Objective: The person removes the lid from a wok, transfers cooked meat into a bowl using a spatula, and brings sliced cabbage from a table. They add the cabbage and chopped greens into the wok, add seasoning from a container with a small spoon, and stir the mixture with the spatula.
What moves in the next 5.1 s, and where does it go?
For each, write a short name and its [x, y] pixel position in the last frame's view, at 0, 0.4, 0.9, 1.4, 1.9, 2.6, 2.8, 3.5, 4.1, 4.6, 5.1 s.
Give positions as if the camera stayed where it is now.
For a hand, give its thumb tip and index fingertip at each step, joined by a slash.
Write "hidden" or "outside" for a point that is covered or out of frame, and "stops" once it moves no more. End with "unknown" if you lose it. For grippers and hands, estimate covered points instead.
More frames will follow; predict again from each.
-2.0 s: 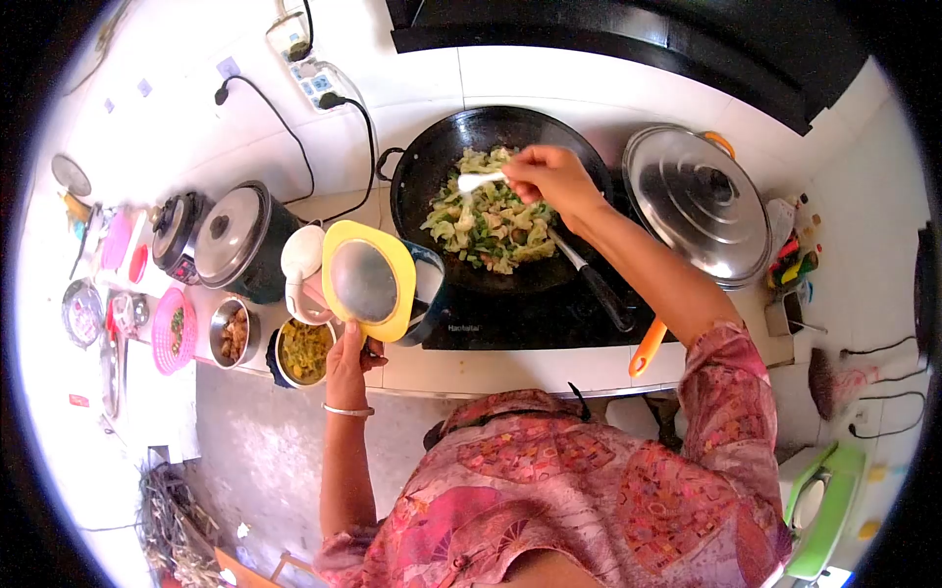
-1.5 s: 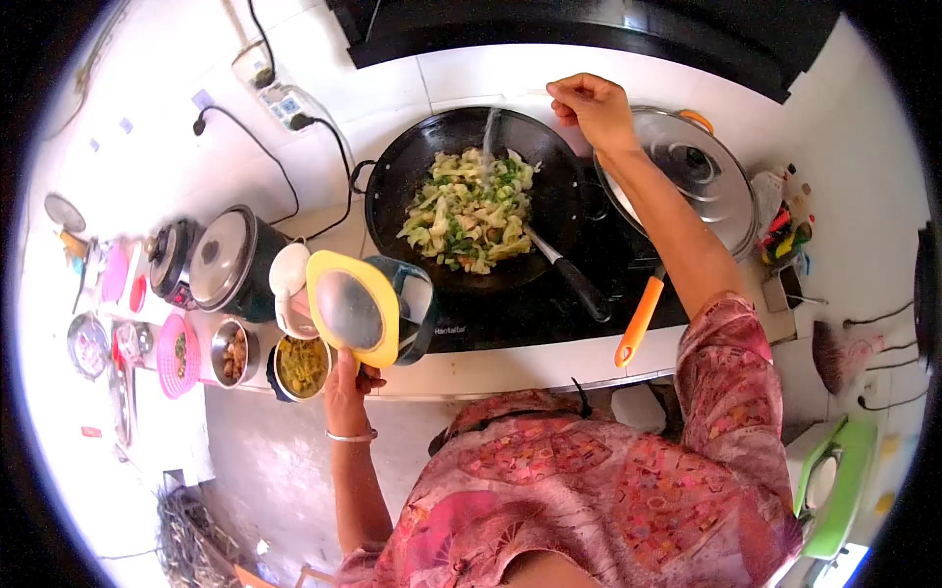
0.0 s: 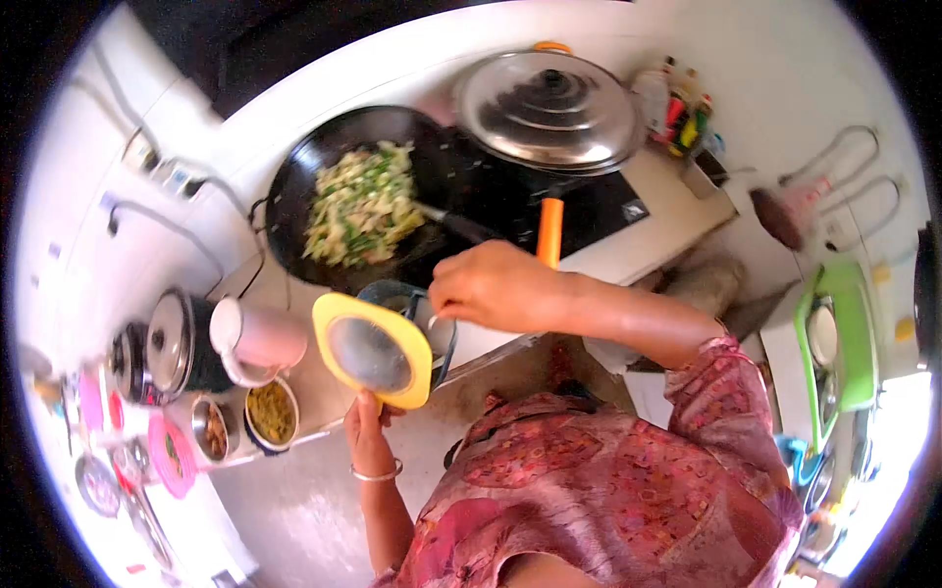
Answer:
blue seasoning container with yellow lid: [386, 344] [563, 313] [714, 248] [666, 216] [663, 198] stops
metal spatula with black handle: [446, 219] [446, 219] [446, 219] [446, 219] [446, 219] [418, 177] [406, 159] [373, 174] [335, 223] [373, 229] [423, 137]
left hand: [358, 385]/[390, 396] [513, 350]/[526, 369] [685, 266]/[678, 285] [670, 239]/[658, 242] [604, 314]/[606, 310] [447, 478]/[448, 475] [439, 459]/[441, 456] [417, 458]/[420, 456] [386, 457]/[388, 456] [385, 448]/[388, 447] [384, 464]/[386, 466]
right hand: [446, 310]/[451, 304] [632, 283]/[614, 277] [758, 272]/[746, 271] [739, 283]/[730, 287] [656, 211]/[641, 193] [446, 174]/[430, 156] [453, 146]/[430, 133] [394, 176]/[393, 161] [409, 222]/[365, 212] [386, 238]/[374, 222] [454, 134]/[460, 127]

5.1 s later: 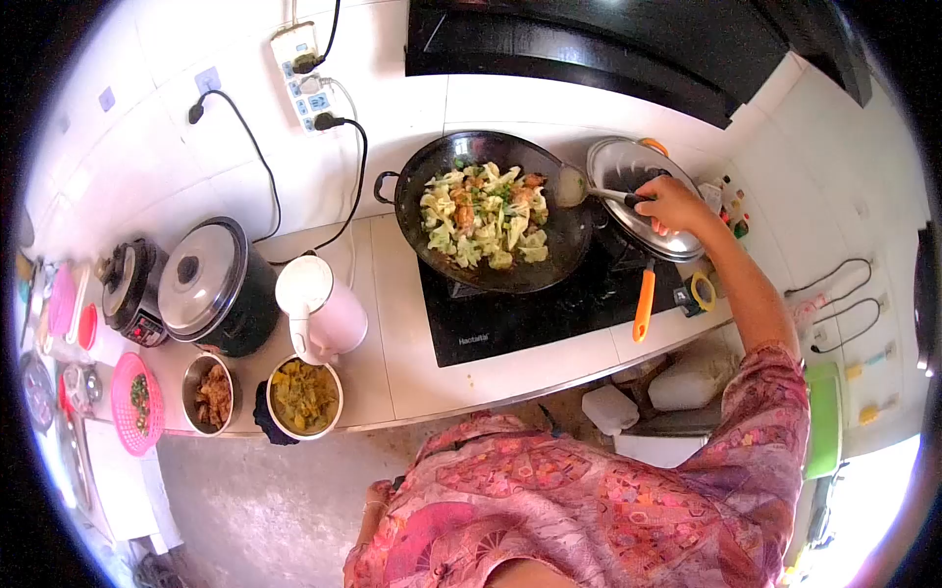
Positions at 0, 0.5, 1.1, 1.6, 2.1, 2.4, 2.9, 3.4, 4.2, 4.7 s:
metal spatula with black handle: [606, 193] [537, 204] [574, 257] [562, 224] [527, 199] [538, 204] [547, 224] [528, 214] [532, 231] [531, 164]
left hand: [393, 478]/[394, 481] [411, 484]/[406, 479] [395, 466]/[396, 462] [391, 473]/[393, 470] [405, 481]/[405, 476] [400, 478]/[398, 473] [407, 480]/[405, 475] [399, 476]/[394, 468] [394, 474]/[389, 469] [408, 485]/[400, 480]
right hand: [641, 204]/[638, 199] [570, 227]/[560, 202] [661, 276]/[622, 257] [617, 251]/[601, 226] [561, 217]/[556, 206] [593, 234]/[577, 207] [598, 215]/[591, 216] [564, 237]/[550, 206] [575, 267]/[562, 237] [570, 186]/[568, 163]

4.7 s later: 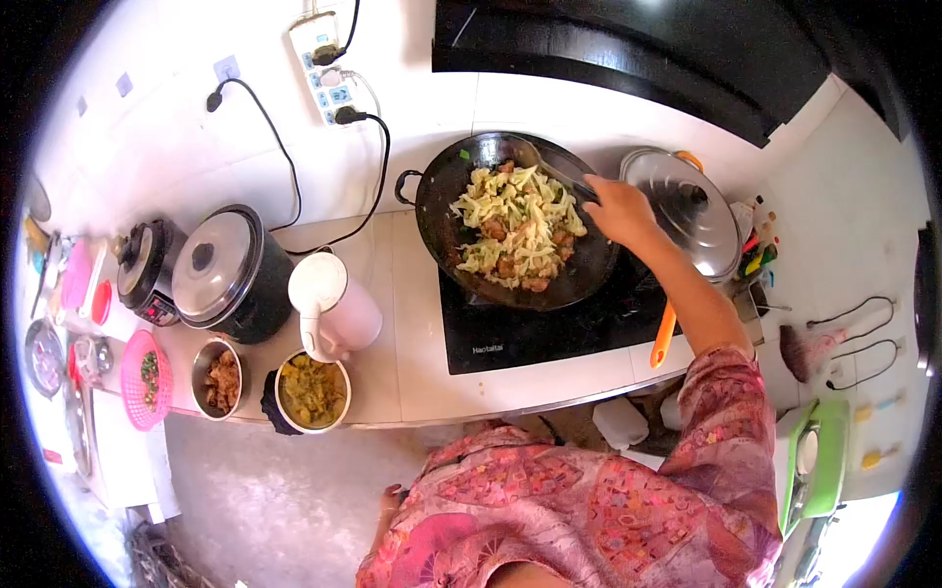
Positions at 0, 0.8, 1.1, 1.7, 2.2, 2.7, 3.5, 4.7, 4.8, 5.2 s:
metal spatula with black handle: [561, 176] [574, 307] [544, 260] [561, 216] [598, 225] [554, 233] [626, 232] [608, 246] [626, 253] [540, 235]
left hand: [407, 484]/[400, 478] [397, 469]/[392, 463] [395, 467]/[388, 460] [404, 478]/[398, 472] [398, 462]/[393, 457] [411, 477]/[404, 472] [399, 462]/[393, 454] [394, 464]/[390, 459] [393, 467]/[389, 460] [403, 483]/[395, 475]
right hand: [600, 203]/[599, 178] [654, 327]/[627, 298] [590, 293]/[573, 267] [601, 227]/[595, 224] [647, 261]/[640, 234] [598, 239]/[590, 238] [664, 246]/[658, 236] [651, 282]/[646, 257] [665, 262]/[661, 254] [568, 253]/[562, 251]

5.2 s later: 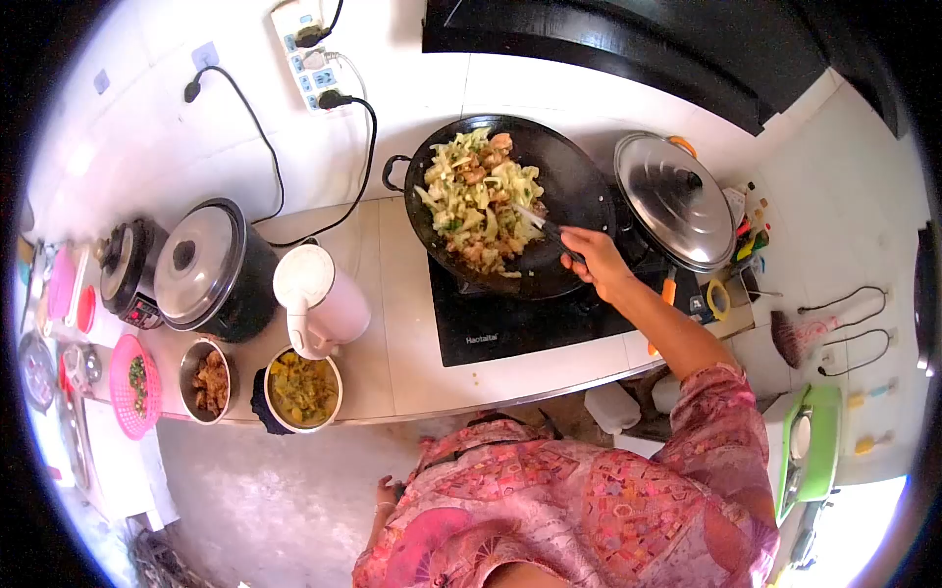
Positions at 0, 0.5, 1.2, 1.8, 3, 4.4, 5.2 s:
metal spatula with black handle: [536, 220] [537, 231] [527, 264] [595, 187] [535, 243] [582, 210] [555, 203]
right hand: [566, 239]/[558, 237] [591, 275]/[573, 241] [577, 312]/[571, 282] [619, 208]/[619, 188] [587, 280]/[574, 250] [645, 260]/[632, 245] [584, 225]/[581, 208]

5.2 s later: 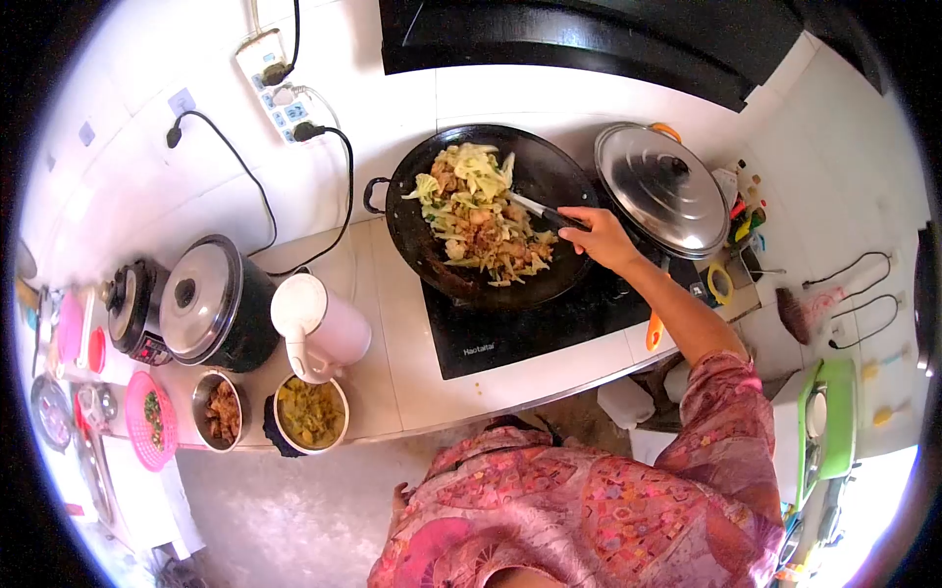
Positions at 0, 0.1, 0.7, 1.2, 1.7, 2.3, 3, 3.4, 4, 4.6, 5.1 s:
metal spatula with black handle: [533, 207] [533, 205] [606, 223] [534, 210] [604, 212] [532, 211] [602, 212] [530, 210] [597, 224] [536, 212] [580, 225]
left hand: [420, 482]/[406, 471] [419, 478]/[405, 470] [417, 475]/[405, 467] [418, 480]/[409, 472] [417, 470]/[407, 463] [419, 475]/[408, 469] [417, 471]/[406, 465] [422, 477]/[409, 472] [419, 466]/[409, 459] [411, 466]/[402, 459] [412, 465]/[406, 459]
right hand: [564, 226]/[560, 208] [573, 234]/[565, 205] [648, 213]/[647, 217] [565, 233]/[563, 210] [649, 221]/[641, 209] [557, 231]/[555, 211] [634, 223]/[629, 210] [567, 233]/[560, 214] [643, 224]/[639, 220] [565, 236]/[561, 214] [637, 245]/[627, 219]

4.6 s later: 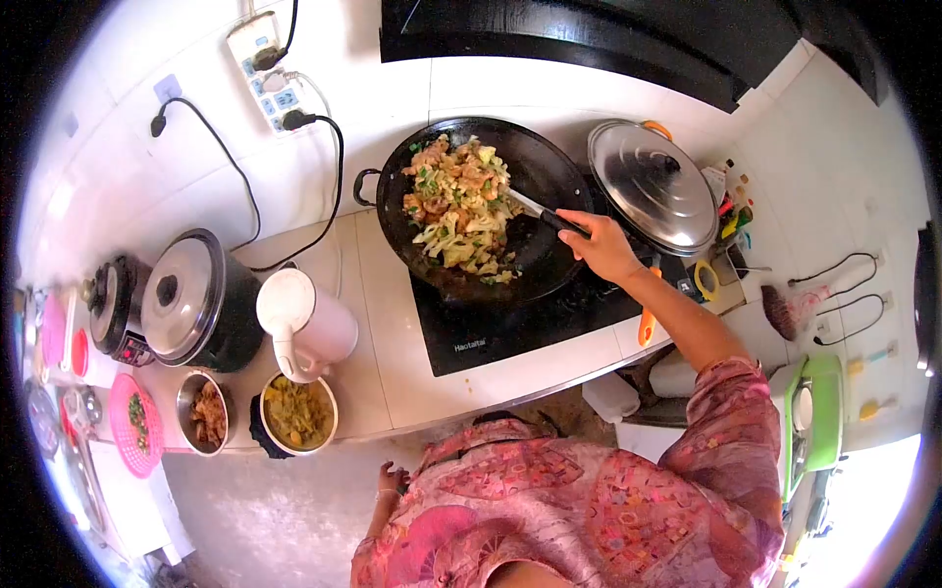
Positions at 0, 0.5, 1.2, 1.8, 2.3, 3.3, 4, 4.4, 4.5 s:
metal spatula with black handle: [533, 207] [580, 221] [524, 205] [524, 276] [516, 269] [505, 253] [568, 264] [543, 262] [555, 243]
left hand: [400, 463]/[391, 457] [400, 463]/[394, 456] [406, 475]/[395, 470] [401, 470]/[391, 461] [405, 472]/[394, 463] [415, 480]/[396, 464] [401, 482]/[394, 462] stops
right hand: [562, 232]/[558, 210] [637, 243]/[627, 217] [552, 230]/[550, 206] [605, 329]/[581, 299] [571, 315]/[560, 283] [565, 284]/[547, 257] [626, 288]/[609, 259] [594, 297]/[583, 270] [614, 287]/[602, 262]

